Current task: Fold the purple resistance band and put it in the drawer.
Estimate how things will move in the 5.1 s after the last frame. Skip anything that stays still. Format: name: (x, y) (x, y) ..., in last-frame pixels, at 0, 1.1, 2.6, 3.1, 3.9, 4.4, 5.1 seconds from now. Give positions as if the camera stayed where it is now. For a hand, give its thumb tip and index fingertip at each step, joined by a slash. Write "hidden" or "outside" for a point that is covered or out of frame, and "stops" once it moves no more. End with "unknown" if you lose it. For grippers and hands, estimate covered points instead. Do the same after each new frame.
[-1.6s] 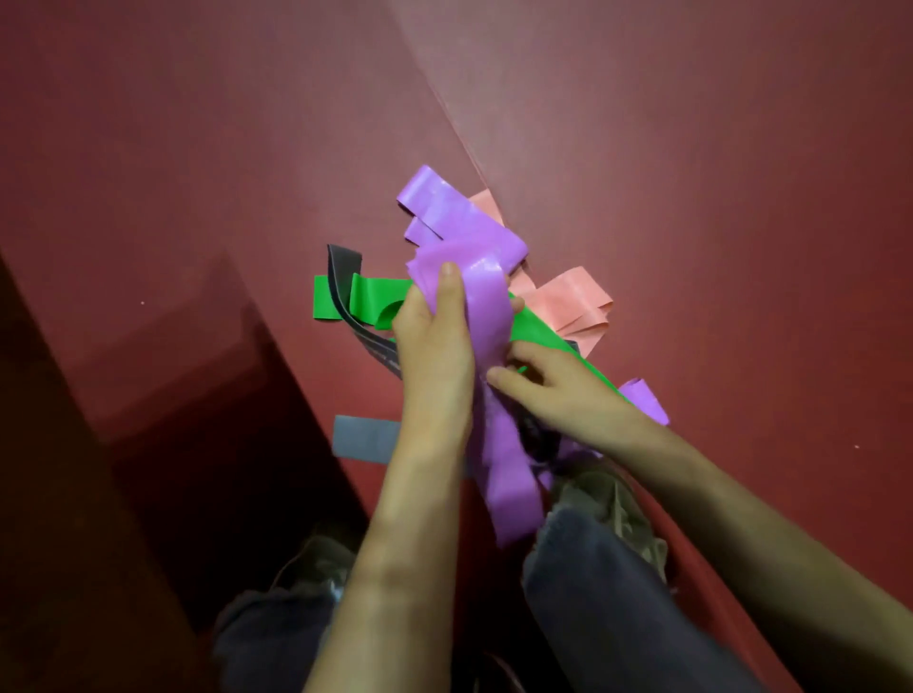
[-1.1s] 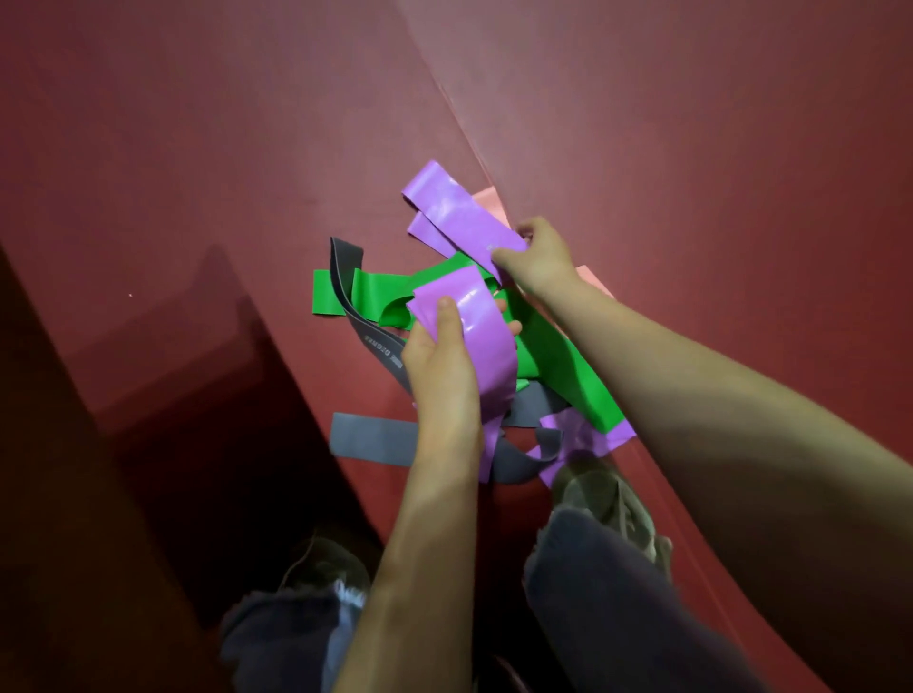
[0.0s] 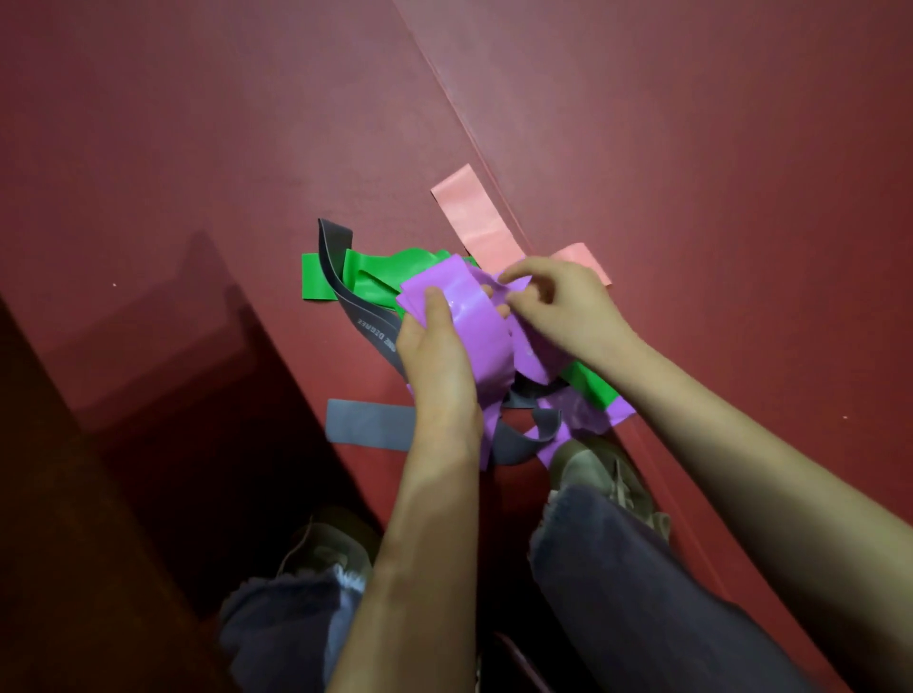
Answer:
bunch of purple resistance bands: (468, 326) (460, 314) (475, 294) (500, 312) (501, 306) (493, 310) (492, 324)
purple resistance band: (582, 414) (582, 414) (582, 414) (580, 412) (582, 260) (567, 260) hidden
green resistance band: (588, 383) (588, 383) (588, 383) (588, 383) (584, 189) (537, 193) (537, 193)
left hand: (432, 285)/(443, 280) (427, 256)/(425, 257) (439, 236)/(453, 244) (469, 275)/(485, 267) (467, 272)/(478, 256) (453, 274)/(456, 266) (434, 214)/(458, 244)
right hand: (514, 291)/(501, 280) (475, 334)/(471, 312) (498, 359)/(495, 336) (626, 389)/(607, 360) (594, 214)/(601, 226) (578, 283)/(543, 230) (493, 329)/(484, 242)

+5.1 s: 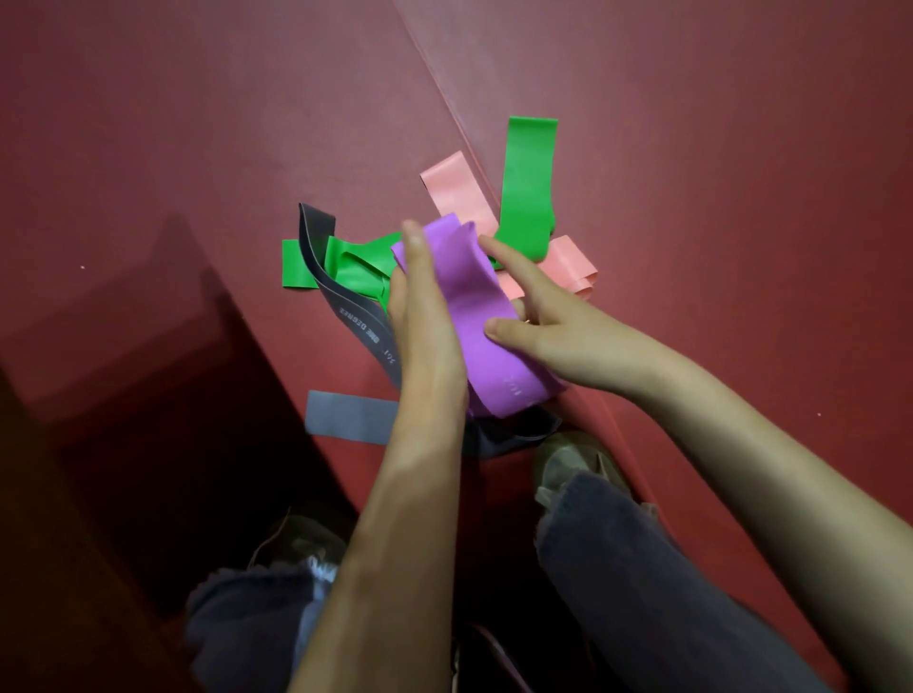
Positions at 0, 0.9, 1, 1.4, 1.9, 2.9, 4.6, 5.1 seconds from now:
bunch of purple resistance bands: (478, 317) (478, 297) (476, 297) (486, 307) (496, 300) (509, 274) (504, 272) (513, 238)
left hand: (420, 202)/(445, 235) (447, 233)/(448, 229) (439, 228)/(442, 227) (450, 228)/(470, 226) (466, 233)/(473, 225) (511, 240)/(524, 238) (490, 205)/(491, 206) (513, 182)/(452, 142)
right hand: (479, 323)/(471, 234) (481, 315)/(476, 208) (481, 314)/(474, 206) (487, 307)/(470, 258) (498, 309)/(475, 223) (516, 225)/(518, 195) (491, 196)/(480, 124) (509, 204)/(497, 186)

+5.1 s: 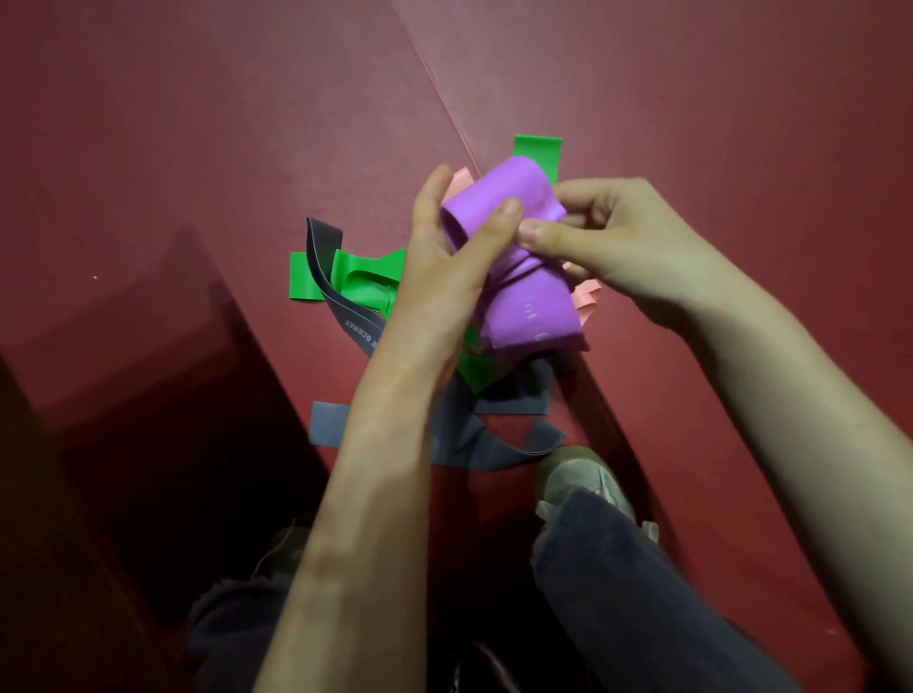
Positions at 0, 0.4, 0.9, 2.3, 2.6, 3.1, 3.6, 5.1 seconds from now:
bunch of purple resistance bands: (516, 257) (509, 168) (509, 182) (524, 285) (514, 264) (518, 260) (500, 331) hidden
left hand: (517, 204)/(458, 162) (542, 209)/(543, 192) (550, 249)/(547, 204) (520, 251)/(525, 238) (535, 234)/(516, 213) (508, 231)/(536, 240) (427, 243)/(521, 272) unknown
right hand: (513, 224)/(501, 206) (513, 162)/(521, 116) (521, 151)/(502, 140) (575, 283)/(541, 209) (523, 274)/(505, 296) (529, 223)/(508, 232) (511, 319)/(501, 230) unknown

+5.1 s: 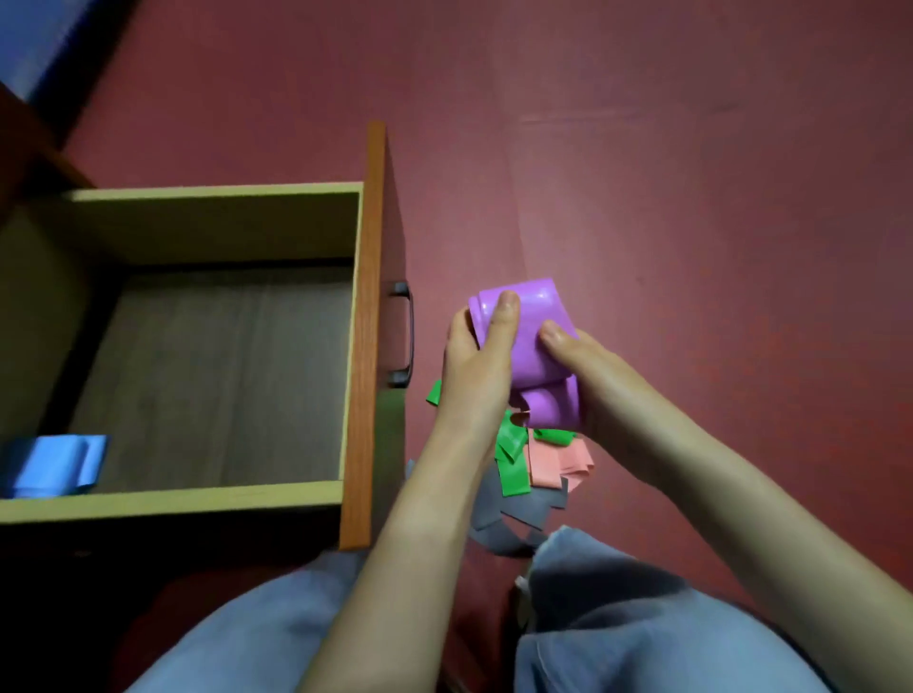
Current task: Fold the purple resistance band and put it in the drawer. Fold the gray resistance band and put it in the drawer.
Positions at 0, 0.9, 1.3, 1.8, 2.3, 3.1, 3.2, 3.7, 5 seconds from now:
bunch of purple resistance bands: (531, 343) (100, 366) (90, 381) (84, 396) (84, 396) hidden hidden hidden hidden
bunch of gray resistance bands: (462, 410) (462, 410) (462, 410) (462, 410) (462, 410) (462, 410) (462, 410) (456, 419) (432, 501)
left hand: (510, 280)/(508, 294) (48, 390)/(17, 370) (67, 415)/(30, 389) (137, 364)/(121, 331) (531, 354)/(552, 307) (491, 432)/(482, 413) (479, 430)/(469, 414) (446, 441)/(428, 439) (416, 500)/(419, 486)
right hand: (514, 323)/(492, 330) (53, 385)/(74, 376) (47, 391)/(74, 384) (151, 348)/(140, 329) (540, 381)/(527, 386) (533, 421)/(521, 418) (514, 420)/(501, 417) (460, 440)/(448, 436) (440, 493)/(444, 475)

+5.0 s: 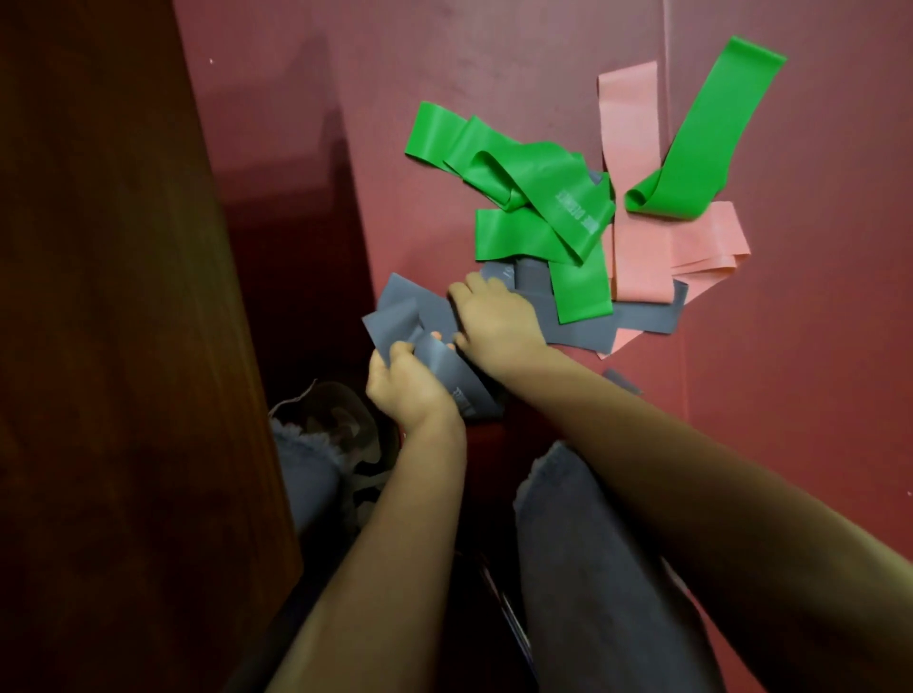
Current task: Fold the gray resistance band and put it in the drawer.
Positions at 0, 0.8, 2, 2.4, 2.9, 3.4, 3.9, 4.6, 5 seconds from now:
bunch of gray resistance bands: (435, 357) (469, 272) (489, 253) (475, 254) (484, 286) (494, 272) (573, 276) (565, 292) (599, 271)
left hand: (412, 352)/(413, 329) (463, 274)/(462, 260) (459, 221)/(481, 225) (453, 227)/(469, 230) (462, 272)/(470, 261) (473, 257)/(488, 254) (545, 269)/(560, 260) (506, 255)/(549, 257) (580, 249)/(598, 260)
right hand: (455, 327)/(461, 296) (501, 275)/(522, 259) (511, 305)/(510, 292) (542, 348)/(518, 303) (526, 289)/(542, 253) (601, 180)/(616, 206) (585, 231)/(589, 187) (593, 320)/(590, 272) (626, 252)/(600, 265)

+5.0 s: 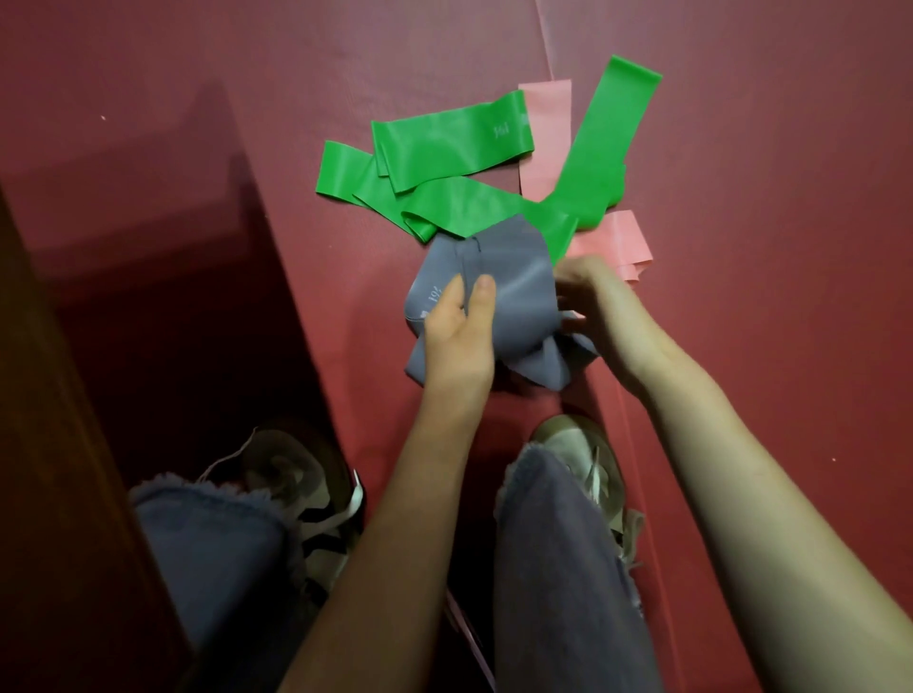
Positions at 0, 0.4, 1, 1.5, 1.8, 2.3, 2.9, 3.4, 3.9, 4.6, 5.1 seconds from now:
bunch of gray resistance bands: (506, 293) (534, 293) (457, 256) (479, 271) (468, 242) (423, 248) (424, 363) (439, 365) (414, 337) (436, 313) (465, 324)
gray resistance band: (432, 286) (432, 286) (432, 286) (432, 286) (432, 286) (432, 286) (432, 286) (439, 270) (452, 291) (502, 307) (491, 331)
left hand: (486, 273)/(502, 283) (517, 297)/(535, 286) (428, 232)/(448, 255) (438, 238)/(485, 245) (461, 247)/(482, 242) (366, 192)/(398, 187) (379, 334)/(400, 344) (402, 340)/(417, 339) (371, 320)/(393, 331) (397, 293)/(415, 289) (429, 277)/(447, 288)
right hand: (529, 272)/(511, 285) (535, 212)/(544, 219) (528, 217)/(570, 208) (500, 190)/(536, 203) (486, 199)/(508, 198) (489, 308)/(491, 332) (508, 303)/(479, 286) (427, 290)/(413, 289) (447, 234)/(451, 226) (505, 249)/(495, 245) (495, 333)/(486, 291)

